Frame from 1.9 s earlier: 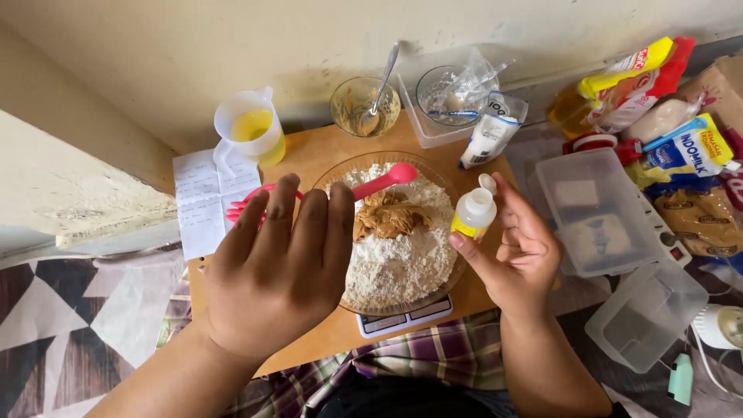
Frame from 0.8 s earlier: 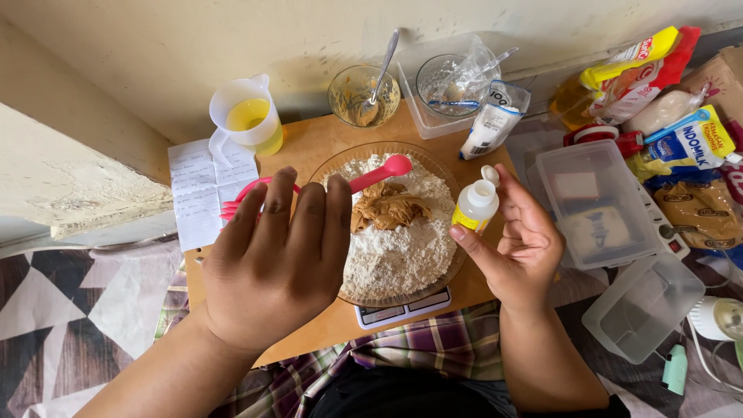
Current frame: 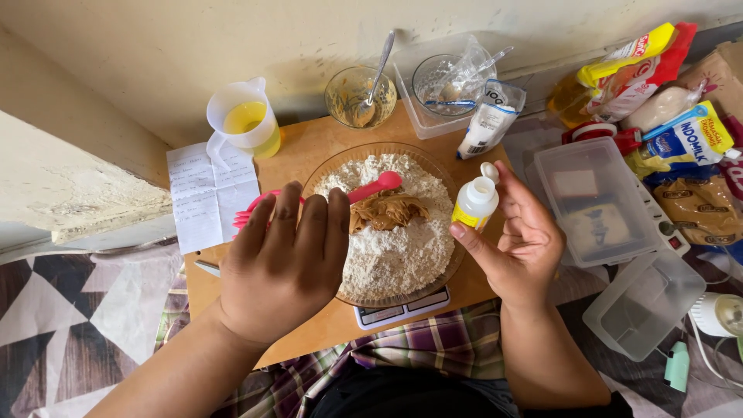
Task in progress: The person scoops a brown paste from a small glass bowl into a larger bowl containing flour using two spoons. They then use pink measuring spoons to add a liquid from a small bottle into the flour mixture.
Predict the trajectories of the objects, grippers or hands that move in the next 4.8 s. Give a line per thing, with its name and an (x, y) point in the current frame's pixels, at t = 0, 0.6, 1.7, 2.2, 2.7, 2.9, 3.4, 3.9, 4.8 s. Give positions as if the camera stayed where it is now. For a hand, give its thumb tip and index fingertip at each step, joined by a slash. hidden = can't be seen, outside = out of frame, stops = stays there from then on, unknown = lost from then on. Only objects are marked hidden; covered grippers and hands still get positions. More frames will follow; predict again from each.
pink measuring spoon set: (351, 196) (349, 199) (324, 196) (304, 177) (361, 74) (366, 64) (372, 96) (370, 101) (370, 101)
small white bottle with yellow label: (475, 203) (474, 204) (474, 207) (478, 203) (465, 197) (464, 193) (462, 186) (463, 187) (403, 202)
left hand: (335, 205)/(331, 202) (334, 207)/(333, 203) (312, 203)/(297, 238) (316, 111)/(334, 141) (342, 12)/(343, 9) (357, 15)/(366, 17) (338, 96)/(356, 94) (341, 104)/(345, 108) (418, 232)/(395, 182)
right hand: (456, 228)/(501, 170) (456, 229)/(502, 170) (456, 231)/(502, 173) (460, 227)/(504, 169) (448, 219)/(489, 163) (449, 213)/(488, 159) (446, 206)/(483, 154) (446, 205)/(484, 154) (387, 229)/(434, 154)

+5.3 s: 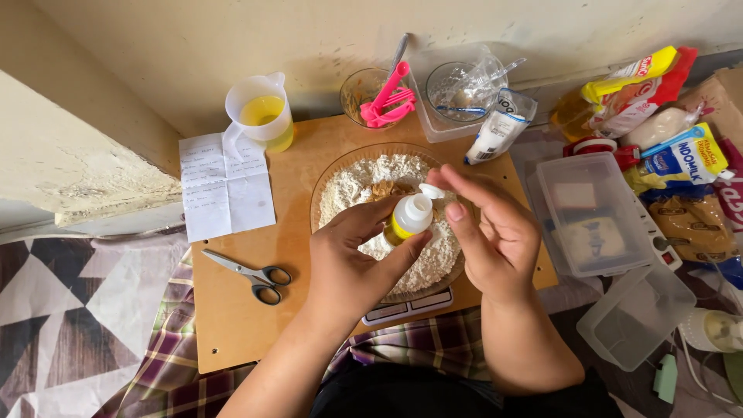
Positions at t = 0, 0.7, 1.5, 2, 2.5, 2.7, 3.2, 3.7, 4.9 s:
small white bottle with yellow label: (407, 219) (407, 238) (404, 244) (401, 225) (450, 212) (511, 167) (497, 171) stops
large glass bowl of flour: (389, 223) (389, 223) (389, 223) (389, 223) (389, 223) (389, 223) (389, 223) (389, 223) (369, 222)
left hand: (426, 239)/(405, 200) (425, 258)/(405, 218) (427, 263)/(411, 223) (422, 250)/(403, 201) (462, 256)/(440, 189) (451, 260)/(416, 174) (399, 252)/(370, 189) (305, 223)/(309, 197) (262, 225)/(273, 205)
right hand: (452, 209)/(448, 173) (435, 227)/(423, 211) (431, 235)/(412, 221) (434, 245)/(421, 201) (423, 241)/(446, 202) (486, 180)/(502, 164) (485, 182)/(494, 174) (517, 182)/(525, 179) (455, 191)/(440, 166)

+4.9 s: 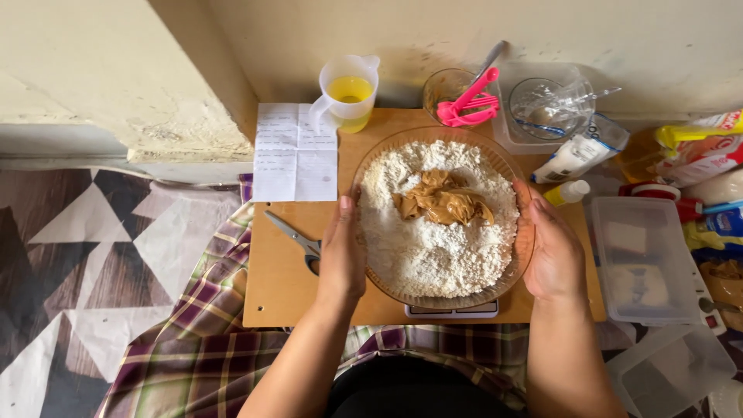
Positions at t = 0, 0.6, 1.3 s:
large glass bowl of flour: (440, 217) (328, 216) (311, 203)
left hand: (343, 199)/(349, 182) (228, 208)/(244, 198) (232, 200)/(244, 185)
right hand: (533, 204)/(520, 178) (396, 188)/(400, 170) (352, 180)/(360, 163)

